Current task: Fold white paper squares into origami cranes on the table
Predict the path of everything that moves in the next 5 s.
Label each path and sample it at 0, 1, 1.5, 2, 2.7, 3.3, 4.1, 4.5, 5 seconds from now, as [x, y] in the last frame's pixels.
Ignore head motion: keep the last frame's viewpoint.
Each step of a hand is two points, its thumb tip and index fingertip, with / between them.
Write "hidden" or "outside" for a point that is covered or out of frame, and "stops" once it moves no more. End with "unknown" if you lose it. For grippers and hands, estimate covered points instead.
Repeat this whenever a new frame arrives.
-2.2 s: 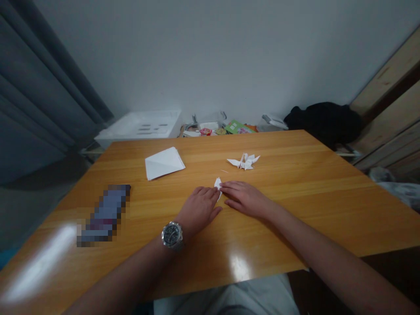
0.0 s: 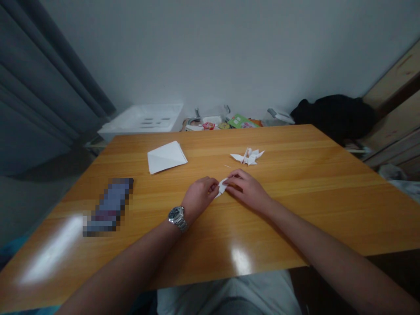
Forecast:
left hand: [218, 187]/[218, 190] [221, 189]/[222, 182] [222, 191]/[221, 183] [223, 188]/[220, 190] [223, 193]/[222, 193] [222, 192]/[223, 192] [218, 195]/[221, 197] [215, 196]/[221, 196] [218, 190]/[218, 190]
right hand: [228, 188]/[223, 185] [225, 191]/[224, 183] [225, 191]/[224, 186] [226, 190]/[224, 189] [225, 191]/[223, 191] [227, 194]/[220, 190] stops

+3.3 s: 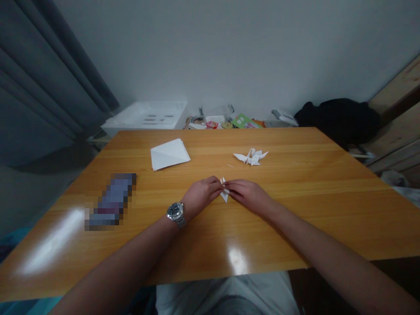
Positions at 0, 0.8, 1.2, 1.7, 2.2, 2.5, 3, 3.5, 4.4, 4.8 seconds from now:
left hand: [223, 191]/[225, 191] [220, 194]/[223, 196] [217, 195]/[223, 195] [220, 189]/[219, 189] [220, 190]/[218, 189] [219, 191]/[220, 188] [219, 191]/[220, 188] [218, 189]/[220, 187] [219, 199]/[220, 188] [224, 203]/[220, 188]

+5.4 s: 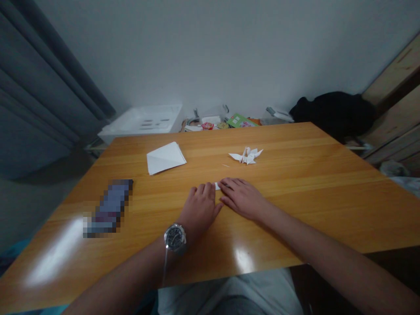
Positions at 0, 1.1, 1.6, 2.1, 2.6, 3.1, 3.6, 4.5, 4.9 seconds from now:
white origami paper crane: [217, 186] [220, 184] [222, 184] [224, 188] [225, 189] [226, 181] [227, 183] stops
left hand: [222, 204]/[216, 186] [216, 184]/[217, 183] [222, 183]/[218, 185] [220, 183]/[218, 181] [219, 182]/[216, 182] [215, 178]/[213, 176] [222, 184]/[217, 181] [221, 183]/[218, 182] [221, 181]/[220, 184]
right hand: [221, 199]/[218, 186] [225, 186]/[226, 179] [223, 187]/[226, 186] [224, 187]/[226, 189] [223, 189]/[226, 190] [226, 185]/[223, 180] [224, 187]/[224, 186] [223, 187]/[225, 188] [223, 186]/[226, 190]

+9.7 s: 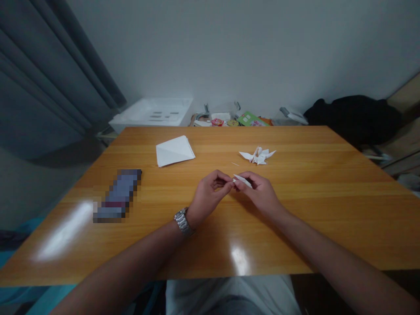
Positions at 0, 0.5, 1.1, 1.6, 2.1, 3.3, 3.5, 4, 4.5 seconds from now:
white origami paper crane: [242, 181] [243, 183] [243, 182] [240, 185] [234, 180] [231, 179] [231, 178] [236, 161] [232, 154]
left hand: [234, 184]/[230, 183] [235, 185]/[230, 184] [236, 186]/[232, 187] [232, 182]/[228, 182] [223, 178]/[222, 183] [224, 178]/[220, 187] [222, 177]/[219, 186] [228, 161]/[223, 172] [224, 154]/[220, 158]
right hand: [235, 183]/[234, 181] [235, 183]/[235, 183] [235, 182]/[235, 184] [230, 187]/[230, 187] [234, 184]/[239, 176] [238, 180]/[240, 186] [240, 179]/[242, 185] [254, 175]/[251, 174] [258, 174]/[256, 181]

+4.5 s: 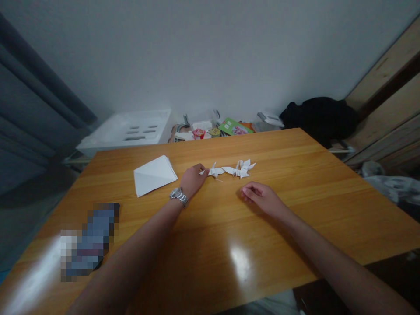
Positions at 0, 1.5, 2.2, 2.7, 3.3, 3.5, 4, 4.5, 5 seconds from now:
white square paper sheet: hidden [149, 173] [155, 179] [192, 185] [272, 189] [305, 192] [368, 206] [370, 210] [371, 213]
left hand: [208, 170]/[206, 173] [151, 180]/[156, 184] [151, 190]/[154, 183] [180, 189]/[174, 178] [250, 188]/[246, 174] [279, 191]/[278, 176] [334, 207]/[335, 201] [338, 217]/[342, 203] [281, 203]/[284, 197]
right hand: [242, 189]/[242, 195] [180, 172]/[178, 173] [171, 179]/[171, 175] [207, 185]/[204, 180] [279, 192]/[274, 188] [309, 197]/[303, 192] [372, 214]/[367, 211] [378, 218]/[417, 214] [308, 187]/[309, 190]

